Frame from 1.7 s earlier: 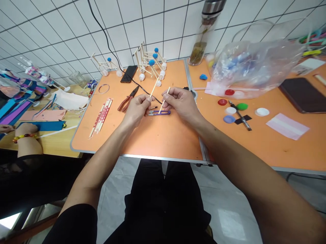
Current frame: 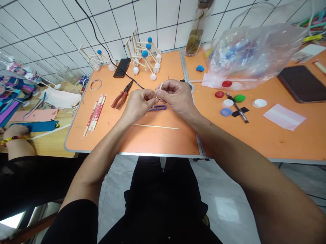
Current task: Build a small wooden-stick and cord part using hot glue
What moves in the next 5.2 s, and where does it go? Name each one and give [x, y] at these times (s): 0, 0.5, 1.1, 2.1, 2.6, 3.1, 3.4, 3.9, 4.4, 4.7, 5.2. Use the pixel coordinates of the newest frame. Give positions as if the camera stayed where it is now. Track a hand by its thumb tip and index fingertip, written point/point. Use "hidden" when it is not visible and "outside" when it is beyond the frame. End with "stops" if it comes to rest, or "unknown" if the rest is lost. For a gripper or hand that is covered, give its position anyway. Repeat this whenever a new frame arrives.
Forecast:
short wooden stick: [158, 91] [112, 75] [116, 59] [119, 48] [123, 46] stops
left hand: [160, 100]/[155, 104] [123, 79]/[117, 81] [125, 62]/[115, 60] [111, 40]/[116, 41] [116, 40]/[121, 41] [126, 41]/[122, 43] [123, 44]/[122, 44] [124, 43]/[121, 44] [123, 45]/[121, 43] [124, 44]/[121, 42] [125, 43]/[121, 42]
right hand: [148, 89]/[159, 93] [152, 93]/[157, 92] [154, 97]/[153, 98] [153, 97]/[151, 99] stops

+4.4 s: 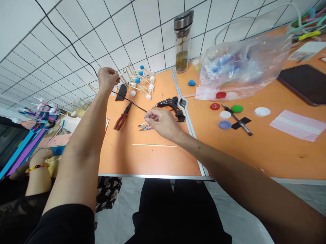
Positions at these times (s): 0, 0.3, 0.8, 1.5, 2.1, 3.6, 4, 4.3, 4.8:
short wooden stick: [120, 79] [120, 79] [121, 79] [121, 78] [121, 78] [138, 111] [144, 113] stops
left hand: [120, 77]/[118, 76] [121, 76]/[118, 75] [122, 75]/[118, 75] [121, 76]/[118, 74] [123, 76]/[118, 73] [132, 105]/[128, 107] [148, 113]/[144, 114] stops

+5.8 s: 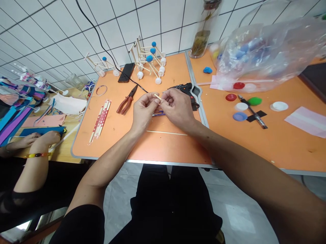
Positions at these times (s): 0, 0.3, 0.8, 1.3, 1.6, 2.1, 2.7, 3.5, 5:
short wooden stick: [158, 98] [161, 96] [163, 95] [165, 98] [164, 101] [161, 101] [155, 100] [117, 102] [150, 74]
red-handled pliers: [128, 100] [128, 100] [128, 100] [128, 100] [128, 100] [128, 100] [128, 100] [125, 105] [180, 75]
left hand: [161, 98]/[159, 96] [152, 95]/[151, 92] [129, 107]/[126, 104] [156, 105]/[152, 106] [166, 96]/[164, 100] [163, 97]/[162, 99] [156, 96]/[150, 102] [119, 106]/[115, 108] [154, 75]/[145, 84]
right hand: [162, 102]/[163, 102] [166, 102]/[165, 101] [168, 100]/[167, 100] [163, 100]/[164, 99] [162, 99]/[164, 97] [158, 100]/[162, 99] [155, 103]/[158, 101] [116, 111]/[123, 109] [167, 82]/[166, 82]

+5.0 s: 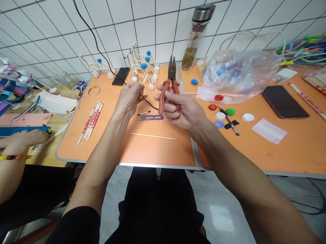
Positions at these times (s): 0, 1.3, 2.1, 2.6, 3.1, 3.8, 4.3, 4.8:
short wooden stick: [144, 81] [140, 89] [141, 86] [150, 89] [155, 94] [155, 95] [154, 93] [149, 96]
red-handled pliers: [170, 85] [183, 84] [163, 98] [164, 97] [161, 100] stops
left hand: [147, 82]/[138, 90] [146, 84]/[137, 94] [146, 86]/[137, 94] [153, 91]/[144, 97] [158, 95]/[149, 99] [157, 99]/[148, 101] [155, 96]/[145, 98] [157, 94]/[144, 98]
right hand: [159, 90]/[158, 90] [175, 83]/[168, 88] [154, 99]/[157, 111] [162, 108]/[161, 103] [163, 109]/[162, 105] [164, 107]/[165, 112] [162, 109]/[161, 110] [160, 109]/[157, 109]

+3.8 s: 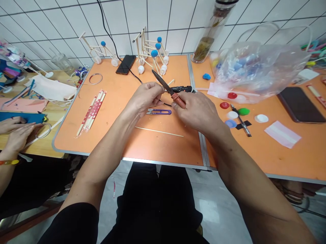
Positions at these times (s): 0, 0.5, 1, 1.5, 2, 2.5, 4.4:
short wooden stick: [167, 85] [168, 83] [161, 86] [159, 83] [148, 81] [145, 79] [132, 41]
red-handled pliers: [172, 93] [172, 92] [170, 92] [172, 90] [208, 71] [208, 85] [198, 81]
left hand: [169, 91]/[158, 92] [167, 87]/[157, 88] [170, 84]/[155, 88] [166, 83]/[156, 84] [156, 83]/[150, 83] [149, 83]/[148, 78] [126, 40]/[126, 41]
right hand: [174, 100]/[174, 107] [173, 103]/[171, 104] [170, 103]/[166, 103] [172, 98]/[170, 99] [201, 84]/[202, 84] [200, 94]/[208, 87] [193, 92]/[198, 86]

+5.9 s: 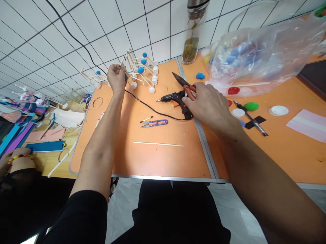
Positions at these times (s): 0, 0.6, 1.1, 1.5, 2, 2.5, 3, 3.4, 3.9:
short wooden stick: [122, 64] [108, 83] [117, 99] [119, 96] [129, 99] [130, 98] [129, 97] [144, 102] [147, 105]
long wooden stick: [158, 144] [158, 144] [158, 144] [158, 144] [158, 144] [156, 143] [156, 136] [160, 110] [160, 114]
red-handled pliers: [187, 88] [171, 93] [139, 146] [139, 152] [139, 152] [144, 154] stops
left hand: [121, 65]/[120, 69] [106, 78]/[102, 77] [112, 94]/[109, 94] [114, 93]/[111, 88] [125, 92]/[123, 90] [129, 92]/[126, 90] [126, 90]/[126, 90] [143, 93]/[142, 95] [149, 96]/[146, 99]
right hand: [185, 99]/[190, 92] [170, 106]/[173, 97] [147, 155]/[146, 144] [143, 164]/[143, 150] [140, 164]/[143, 149] [160, 140]/[163, 143] [162, 134]/[161, 136] [164, 111]/[160, 111] [161, 114]/[158, 115]

